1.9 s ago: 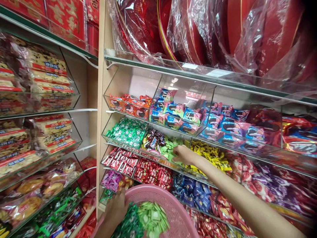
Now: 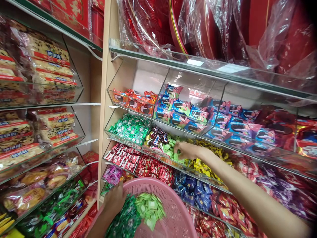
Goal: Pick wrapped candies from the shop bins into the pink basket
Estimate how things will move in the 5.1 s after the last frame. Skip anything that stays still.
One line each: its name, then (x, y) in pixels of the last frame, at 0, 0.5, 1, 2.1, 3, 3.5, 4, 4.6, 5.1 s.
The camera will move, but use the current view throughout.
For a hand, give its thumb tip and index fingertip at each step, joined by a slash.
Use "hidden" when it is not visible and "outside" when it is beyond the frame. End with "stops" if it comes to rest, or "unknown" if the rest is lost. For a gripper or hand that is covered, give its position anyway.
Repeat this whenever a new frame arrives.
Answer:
pink plastic basket: (146, 214) (146, 217) (149, 228) outside (146, 234) (148, 225) (145, 217) stops
light green wrapped candy: hidden hidden (184, 150) (151, 198) (151, 197) hidden hidden hidden hidden
right hand: (180, 159)/(175, 155) (180, 158)/(179, 157) (180, 155)/(178, 151) (153, 200)/(151, 195) (152, 198)/(152, 194) (179, 152)/(177, 153) (177, 150)/(175, 151) (173, 150)/(173, 152) (170, 157)/(168, 155)

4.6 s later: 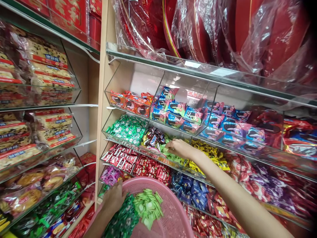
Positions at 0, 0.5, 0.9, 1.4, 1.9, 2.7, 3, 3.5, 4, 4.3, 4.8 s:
right hand: (169, 150)/(169, 152) (167, 156)/(165, 155) (172, 150)/(171, 148) (178, 163)/(175, 159) (172, 159)/(169, 155) (172, 162)/(167, 155) (174, 162)/(169, 156) (173, 159)/(167, 154) (167, 154)/(164, 147) (167, 158)/(163, 145) (167, 157)/(162, 148)

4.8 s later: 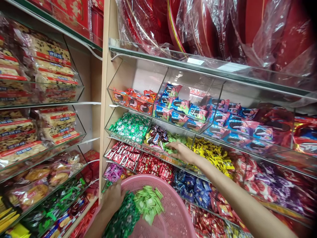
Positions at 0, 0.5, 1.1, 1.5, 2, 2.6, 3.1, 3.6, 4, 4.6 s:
pink plastic basket: (144, 213) (145, 217) (146, 222) (144, 224) (144, 223) (144, 216) stops
light green wrapped candy: (168, 147) (174, 142) (148, 187) hidden hidden hidden hidden hidden hidden hidden
right hand: (170, 155)/(165, 146) (175, 147)/(171, 139) (150, 191)/(144, 184) (141, 190)/(138, 191) (137, 202)/(139, 193) (140, 197)/(140, 187) (185, 150)/(176, 149) (182, 157)/(176, 150) (182, 154)/(179, 150) (182, 152)/(179, 151)

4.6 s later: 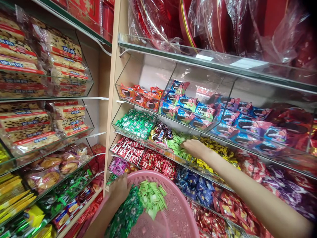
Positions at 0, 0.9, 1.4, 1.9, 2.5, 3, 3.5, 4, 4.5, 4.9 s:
pink plastic basket: (148, 210) (148, 210) (148, 209) (147, 208) (147, 208) (149, 217) (148, 221) (148, 223) (149, 218) (149, 210)
light green wrapped candy: hidden hidden hidden hidden (172, 144) (169, 166) (158, 187) (157, 190) hidden hidden
right hand: (186, 150)/(184, 149) (177, 145)/(177, 146) (179, 154)/(172, 148) (177, 147)/(174, 148) (172, 148)/(175, 150) (170, 171)/(164, 168) (164, 189)/(162, 189) (162, 191)/(161, 192) (169, 182)/(171, 181) (204, 153)/(199, 147)

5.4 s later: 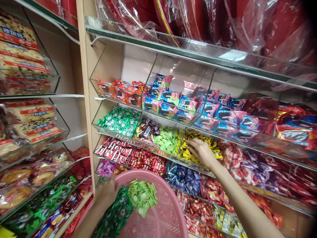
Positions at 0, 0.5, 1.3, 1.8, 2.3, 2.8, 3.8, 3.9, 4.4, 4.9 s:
pink plastic basket: (137, 210) (137, 209) (137, 211) (136, 213) (136, 214) (137, 220) (138, 229) (138, 230) (140, 233) (140, 234)
light green wrapped candy: hidden hidden hidden hidden hidden (165, 135) (149, 186) (149, 187) (150, 188) (149, 190)
left hand: (116, 182)/(115, 179) (116, 182)/(114, 179) (116, 183)/(114, 180) (115, 184)/(113, 180) (115, 185)/(113, 182) (115, 186)/(113, 182) (118, 187)/(117, 183) (119, 187)/(117, 183) (121, 188)/(119, 183) (122, 188)/(120, 183)
right hand: (187, 147)/(185, 142) (195, 145)/(197, 138) (174, 144)/(172, 140) (167, 148)/(164, 141) (169, 141)/(165, 140) (170, 136)/(168, 136) (150, 186)/(148, 186) (150, 188)/(148, 186) (152, 189)/(149, 187) (152, 188)/(150, 188)

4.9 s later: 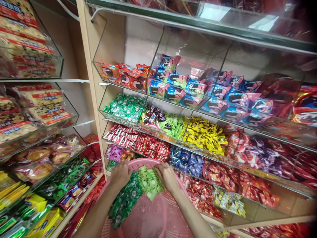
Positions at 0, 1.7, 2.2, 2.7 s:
pink plastic basket: (147, 204) (149, 205) (157, 208) (162, 208)
left hand: (130, 168)/(127, 164) (130, 166)/(127, 162) (139, 166)/(136, 164) (144, 168)/(141, 166)
right hand: (157, 168)/(155, 169) (216, 179)/(213, 174) (246, 230)/(241, 216) (239, 229)/(243, 223)

